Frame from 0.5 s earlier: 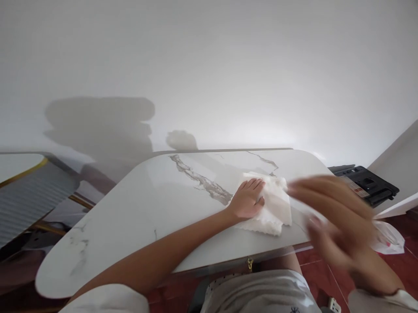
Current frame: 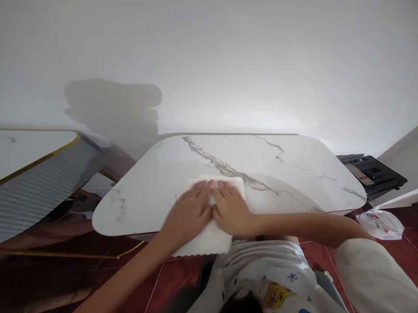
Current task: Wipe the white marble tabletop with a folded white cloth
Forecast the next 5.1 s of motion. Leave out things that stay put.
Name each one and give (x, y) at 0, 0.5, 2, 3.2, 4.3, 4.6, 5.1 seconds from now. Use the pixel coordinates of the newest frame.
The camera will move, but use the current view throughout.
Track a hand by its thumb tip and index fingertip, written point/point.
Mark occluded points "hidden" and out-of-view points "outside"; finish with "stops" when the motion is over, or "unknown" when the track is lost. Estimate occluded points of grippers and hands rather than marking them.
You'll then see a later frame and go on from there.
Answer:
folded white cloth: (209, 215) (123, 201) (174, 148) (150, 200) (182, 144) (181, 143) (183, 149)
left hand: (207, 204)/(211, 183) (126, 188)/(141, 178) (175, 142)/(182, 139) (145, 183)/(157, 176) (179, 134)/(186, 133) (180, 133)/(187, 132) (179, 140)/(187, 138)
right hand: (213, 207)/(212, 188) (125, 189)/(134, 175) (178, 141)/(180, 134) (148, 187)/(161, 173) (182, 135)/(184, 134) (182, 135)/(185, 133) (182, 143)/(186, 137)

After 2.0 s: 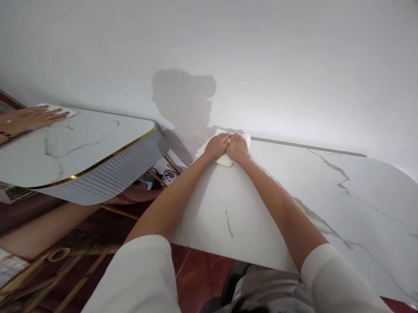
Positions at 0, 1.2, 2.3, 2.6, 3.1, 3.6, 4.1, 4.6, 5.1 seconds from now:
folded white cloth: (225, 148) (203, 202) (231, 144) (231, 143) (232, 150) (222, 176) (212, 202) (237, 178) (245, 150)
left hand: (227, 142)/(233, 140) (202, 184)/(211, 176) (231, 134)/(236, 133) (232, 133)/(238, 133) (231, 141)/(237, 139) (221, 164)/(228, 159) (214, 190)/(221, 179) (234, 166)/(239, 160) (242, 141)/(246, 139)
right hand: (230, 142)/(232, 134) (205, 190)/(215, 175) (234, 136)/(234, 135) (233, 136)/(235, 133) (233, 144)/(237, 138) (223, 169)/(229, 157) (217, 198)/(222, 178) (238, 171)/(239, 160) (245, 143)/(246, 139)

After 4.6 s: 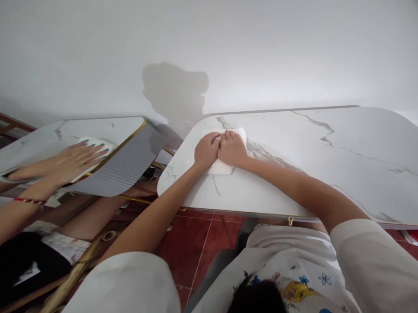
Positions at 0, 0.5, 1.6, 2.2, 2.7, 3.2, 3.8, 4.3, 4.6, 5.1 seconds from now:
folded white cloth: (223, 152) (231, 126) (238, 129) (223, 161) (218, 184) (233, 152) (240, 120) (243, 121) (247, 124) (239, 150)
left hand: (217, 140)/(223, 135) (224, 116)/(229, 114) (234, 119)/(240, 116) (218, 149)/(225, 143) (214, 171)/(221, 158) (229, 138)/(237, 134) (232, 111)/(236, 108) (239, 111)/(243, 110) (242, 114)/(247, 112) (234, 137)/(238, 132)
right hand: (221, 144)/(222, 135) (228, 118)/(229, 115) (237, 122)/(239, 116) (221, 155)/(225, 142) (216, 177)/(219, 160) (233, 145)/(235, 133) (238, 116)/(241, 102) (242, 115)/(243, 109) (246, 119)/(248, 111) (237, 143)/(241, 132)

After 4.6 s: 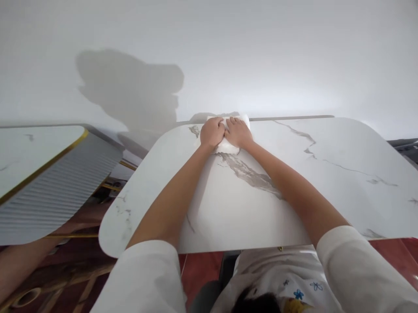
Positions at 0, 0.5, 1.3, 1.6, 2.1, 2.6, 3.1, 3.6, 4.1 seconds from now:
folded white cloth: (227, 134) (218, 166) (217, 204) (224, 169) (227, 135) (228, 129) (232, 139) (226, 166) (218, 197)
left hand: (221, 124)/(226, 121) (211, 153)/(217, 145) (215, 185)/(219, 174) (221, 155)/(225, 149) (222, 125)/(225, 122) (223, 118)/(228, 120) (229, 128)/(232, 125) (222, 152)/(228, 147) (215, 181)/(221, 169)
right hand: (226, 129)/(227, 120) (216, 159)/(220, 145) (219, 197)/(218, 175) (225, 162)/(224, 149) (226, 130)/(225, 124) (227, 123)/(226, 119) (231, 134)/(232, 125) (224, 159)/(226, 145) (218, 190)/(219, 170)

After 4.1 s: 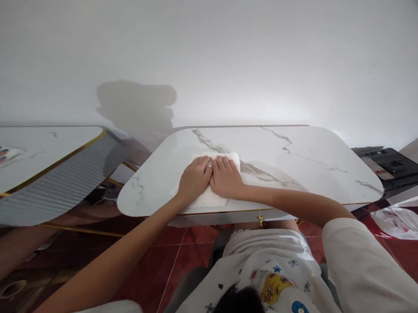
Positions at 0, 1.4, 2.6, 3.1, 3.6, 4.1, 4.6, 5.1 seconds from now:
folded white cloth: (211, 181) (228, 137) (231, 142) (218, 178) (228, 195) (238, 150) (237, 134) (237, 132)
left hand: (209, 166)/(215, 161) (226, 127)/(228, 127) (228, 134)/(233, 133) (217, 164)/(222, 163) (228, 177)/(234, 168) (235, 140)/(239, 142) (235, 125)/(237, 127) (235, 126)/(238, 127)
right hand: (211, 174)/(213, 160) (227, 132)/(226, 128) (229, 138)/(229, 132) (219, 170)/(217, 157) (232, 182)/(230, 168) (243, 139)/(239, 140) (240, 124)/(239, 127) (241, 125)/(240, 127)

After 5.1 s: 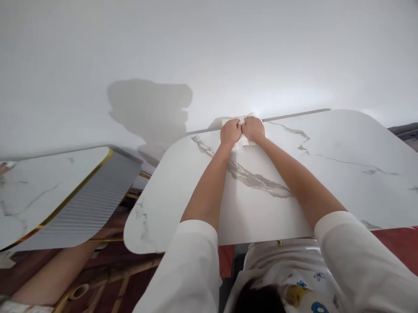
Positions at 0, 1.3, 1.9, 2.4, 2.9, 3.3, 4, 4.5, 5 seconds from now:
folded white cloth: (242, 130) (251, 182) (257, 190) (261, 148) (255, 133) (255, 135) (258, 172) (262, 205) (258, 163)
left hand: (238, 123)/(242, 123) (246, 174)/(251, 166) (255, 178)/(260, 169) (258, 141)/(262, 142) (251, 126)/(255, 127) (251, 128)/(255, 129) (255, 165)/(259, 160) (257, 193)/(262, 176) (253, 153)/(261, 147)
right hand: (245, 122)/(244, 123) (253, 174)/(252, 159) (262, 180)/(258, 164) (265, 141)/(261, 137) (259, 125)/(256, 125) (258, 128)/(256, 125) (260, 165)/(260, 152) (265, 193)/(262, 175) (259, 154)/(257, 145)

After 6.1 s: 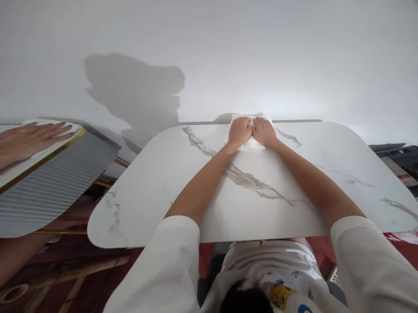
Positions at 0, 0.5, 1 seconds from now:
folded white cloth: (251, 132) (257, 157) (261, 201)
left hand: (247, 126)/(253, 122) (253, 149)/(259, 146) (258, 193)/(260, 176)
right hand: (253, 126)/(253, 122) (260, 150)/(259, 142) (265, 193)/(262, 176)

